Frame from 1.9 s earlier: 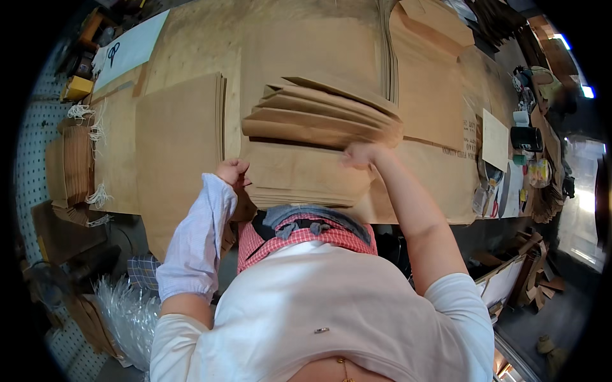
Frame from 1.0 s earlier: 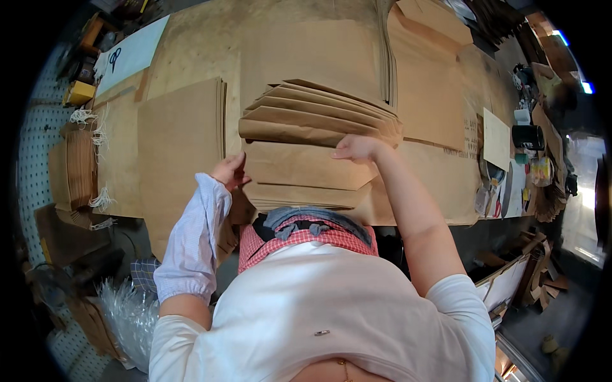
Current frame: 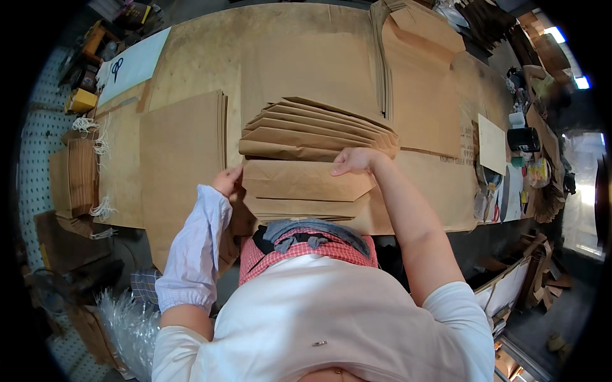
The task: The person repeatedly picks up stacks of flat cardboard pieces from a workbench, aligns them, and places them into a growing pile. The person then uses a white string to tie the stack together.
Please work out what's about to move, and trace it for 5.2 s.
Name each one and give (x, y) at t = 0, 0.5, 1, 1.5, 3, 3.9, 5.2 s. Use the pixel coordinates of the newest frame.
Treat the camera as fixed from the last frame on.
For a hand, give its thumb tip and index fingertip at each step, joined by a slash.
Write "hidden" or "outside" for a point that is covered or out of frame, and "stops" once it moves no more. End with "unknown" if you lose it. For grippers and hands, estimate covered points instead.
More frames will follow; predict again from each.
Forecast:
left hand: (241, 166)/(240, 174) (238, 160)/(242, 163) (236, 165)/(236, 173) (237, 164)/(241, 167) (228, 166)/(230, 169) (241, 174)/(241, 173) (239, 146)/(242, 151)
right hand: (333, 176)/(334, 173) (360, 216)/(367, 214) (335, 181)/(332, 176) (359, 213)/(366, 209) (337, 211)/(322, 176) (361, 219)/(367, 218) (335, 203)/(323, 187)

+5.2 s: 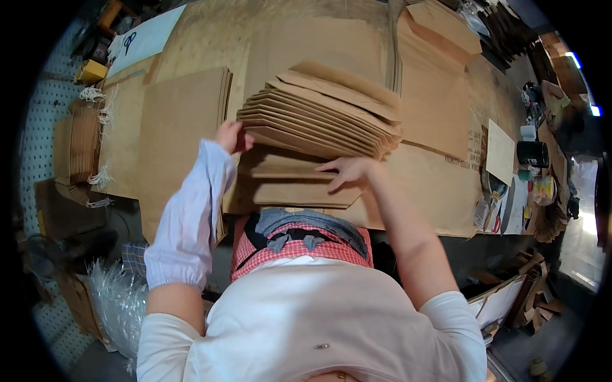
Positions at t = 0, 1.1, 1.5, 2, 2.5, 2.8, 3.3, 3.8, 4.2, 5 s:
left hand: (240, 122)/(242, 127) (231, 151)/(233, 156) (237, 174)/(239, 176) (242, 115)/(247, 119) (249, 178)/(250, 180) (241, 138)/(247, 139) (242, 168)/(242, 173) (238, 150)/(243, 153) (235, 129)/(237, 133) (245, 103)/(250, 104)
right hand: (332, 190)/(322, 172) (336, 173)/(333, 167) (365, 193)/(368, 188) (328, 199)/(318, 173) (356, 186)/(358, 179) (329, 212)/(330, 195) (333, 175)/(338, 174) (351, 218)/(352, 216) (339, 178)/(329, 172) (325, 194)/(322, 169)

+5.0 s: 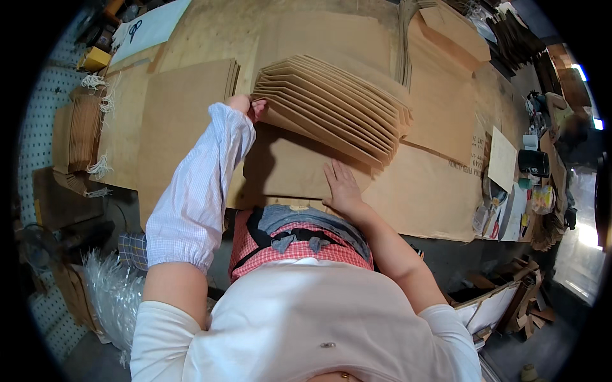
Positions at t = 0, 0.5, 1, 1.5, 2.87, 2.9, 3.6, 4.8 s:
left hand: (252, 99)/(257, 100) (254, 166)/(258, 173) (250, 113)/(258, 113) (257, 168)/(257, 173) (252, 146)/(257, 149) (252, 139)/(258, 141) (258, 164)/(257, 169) (256, 168)/(256, 169)
right hand: (328, 194)/(326, 169) (345, 176)/(348, 171) (329, 198)/(329, 172) (340, 171)/(345, 166) (359, 198)/(363, 196) (360, 203)/(365, 202) (339, 171)/(344, 169) (347, 169)/(347, 157)

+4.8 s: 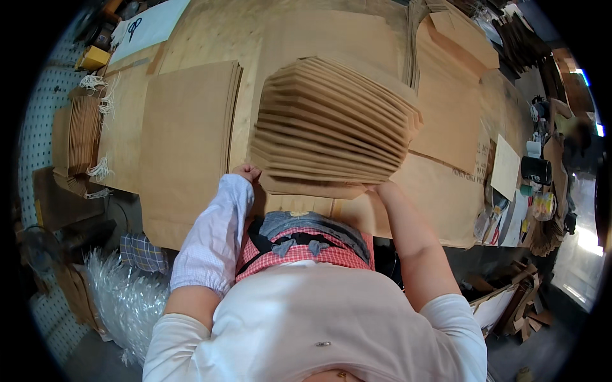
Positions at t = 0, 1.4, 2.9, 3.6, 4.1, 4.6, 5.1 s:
left hand: (258, 171)/(258, 172) (256, 171)/(255, 174) (254, 143)/(262, 143) (259, 170)/(259, 173) (257, 114)/(263, 116) (238, 133)/(241, 139) (246, 160)/(249, 166)
right hand: (350, 174)/(351, 162) (342, 161)/(346, 156) (362, 205)/(362, 195) (350, 165)/(345, 154) (347, 205)/(347, 196) (339, 173)/(338, 167) unknown

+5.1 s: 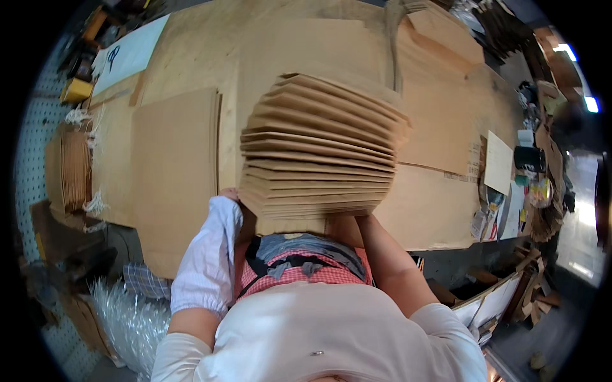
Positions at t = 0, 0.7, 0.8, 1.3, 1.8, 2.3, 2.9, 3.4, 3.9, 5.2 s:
stack of brown paper bags with folded bottoms: (319, 136) (315, 134) (309, 132) (314, 134) (310, 137) (308, 121) (307, 127) (307, 126) (298, 124) (300, 128)
left hand: (238, 183)/(241, 188) (232, 191)/(234, 195) (229, 195)/(230, 198) (245, 183)/(243, 179) (240, 187)/(243, 179) (320, 160)/(306, 140) (298, 229)/(305, 194) (295, 226)/(306, 194) (297, 224)/(302, 190) (249, 188)/(233, 172)

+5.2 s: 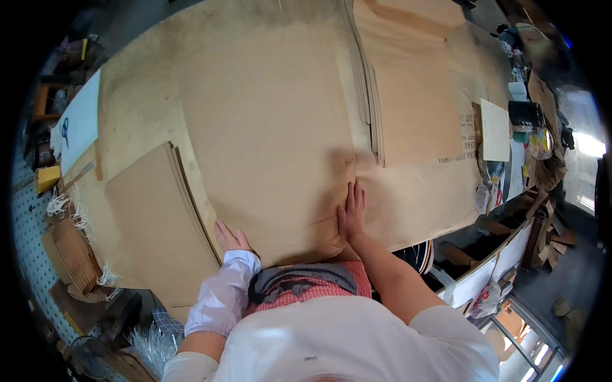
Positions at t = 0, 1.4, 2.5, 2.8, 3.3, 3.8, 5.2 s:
stack of brown paper bags with folded bottoms: (272, 153) (272, 142) (261, 146) (267, 151) (320, 193) (319, 269) (399, 267)
left hand: (240, 231)/(219, 220) (240, 227)/(221, 214) (212, 200)/(211, 195) (226, 205)/(221, 199) (326, 229)/(320, 215) (237, 215)/(240, 198) (376, 271)/(375, 261)
right hand: (339, 206)/(354, 184) (336, 209)/(346, 182) (317, 172)/(340, 167) (328, 157)/(341, 133) (389, 257)/(417, 234) (373, 283)/(396, 278) (335, 275)/(334, 265)

